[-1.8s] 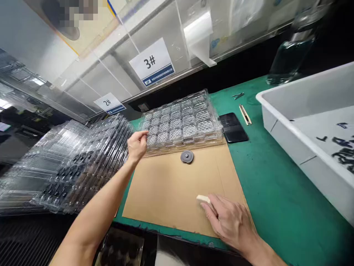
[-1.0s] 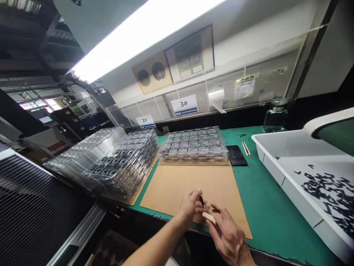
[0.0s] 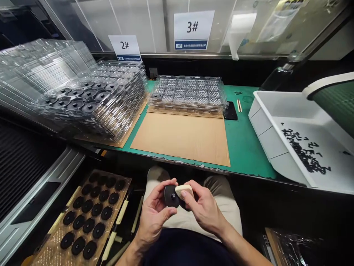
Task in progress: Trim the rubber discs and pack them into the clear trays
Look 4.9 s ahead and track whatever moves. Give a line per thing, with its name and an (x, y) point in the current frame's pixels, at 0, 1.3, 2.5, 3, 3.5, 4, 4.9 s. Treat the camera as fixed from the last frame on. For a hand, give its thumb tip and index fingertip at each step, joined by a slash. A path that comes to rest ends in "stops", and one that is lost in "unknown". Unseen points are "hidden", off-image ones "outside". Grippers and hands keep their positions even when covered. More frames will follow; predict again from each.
black rubber disc: (172, 196) (185, 205) (188, 201) (186, 199) (185, 195) (186, 215) (180, 191)
cream trimming scraper: (184, 191) (195, 211) hidden (196, 199) (195, 195) (183, 203) (188, 197)
left hand: (176, 209)/(170, 182) (180, 193)/(184, 190) (180, 189)/(189, 189) (179, 188)/(189, 188) (178, 184)/(187, 185) (183, 190)/(192, 204) (176, 193)/(177, 179)
right hand: (181, 191)/(182, 198) (195, 216)/(199, 216) unknown

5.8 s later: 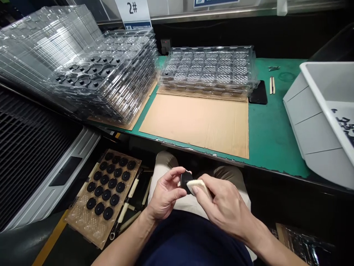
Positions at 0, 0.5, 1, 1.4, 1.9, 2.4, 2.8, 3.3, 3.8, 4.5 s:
black rubber disc: (186, 182) (184, 179) (186, 184) (188, 188) (188, 188) (191, 191) (191, 200) (187, 192) (184, 179) (199, 181)
cream trimming scraper: (198, 186) (197, 191) (201, 185) (200, 198) (203, 198) (206, 192) (200, 195) (191, 184) (197, 189) (209, 198)
left hand: (187, 191)/(183, 170) (181, 187)/(179, 165) (179, 181)/(183, 169) (181, 180)/(188, 172) (182, 177)/(189, 173) (186, 181)/(194, 175) (187, 182)/(200, 190) (181, 177)/(193, 180) (180, 184)/(179, 167) (197, 183)/(196, 165)
right hand: (196, 186)/(204, 199) (197, 188)/(208, 200) (202, 189)/(212, 200) (202, 196)/(213, 206) (205, 194)/(214, 206) (208, 194)/(216, 206) (203, 200)/(206, 205) (195, 193)/(197, 195) (196, 186)/(206, 200) (208, 178)/(200, 193)

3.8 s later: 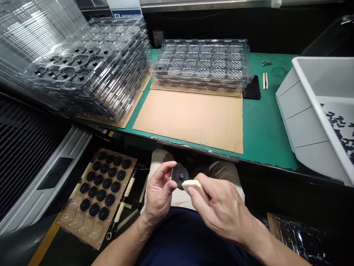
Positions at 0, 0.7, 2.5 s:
black rubber disc: (180, 177) (196, 178) outside
cream trimming scraper: (193, 186) (205, 195) hidden
left hand: (176, 183)/(175, 164) (194, 180)/(192, 162) unknown
right hand: (192, 183)/(202, 197) (204, 175)/(196, 189) outside

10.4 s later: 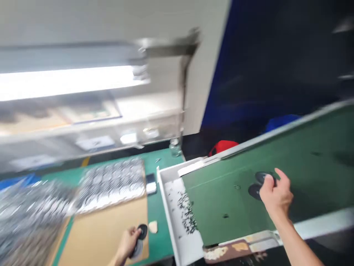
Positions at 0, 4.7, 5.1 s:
black rubber disc: outside outside (335, 149)
right hand: (263, 177)/(271, 172) outside outside

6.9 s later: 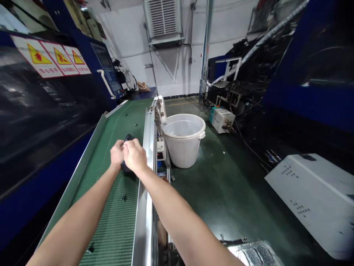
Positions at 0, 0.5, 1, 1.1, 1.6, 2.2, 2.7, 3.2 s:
black rubber disc: (124, 146) outside hidden hidden hidden hidden hidden hidden
black rubber disc: (129, 169) outside hidden hidden hidden hidden hidden hidden
black rubber disc: (129, 139) outside hidden hidden hidden hidden hidden hidden

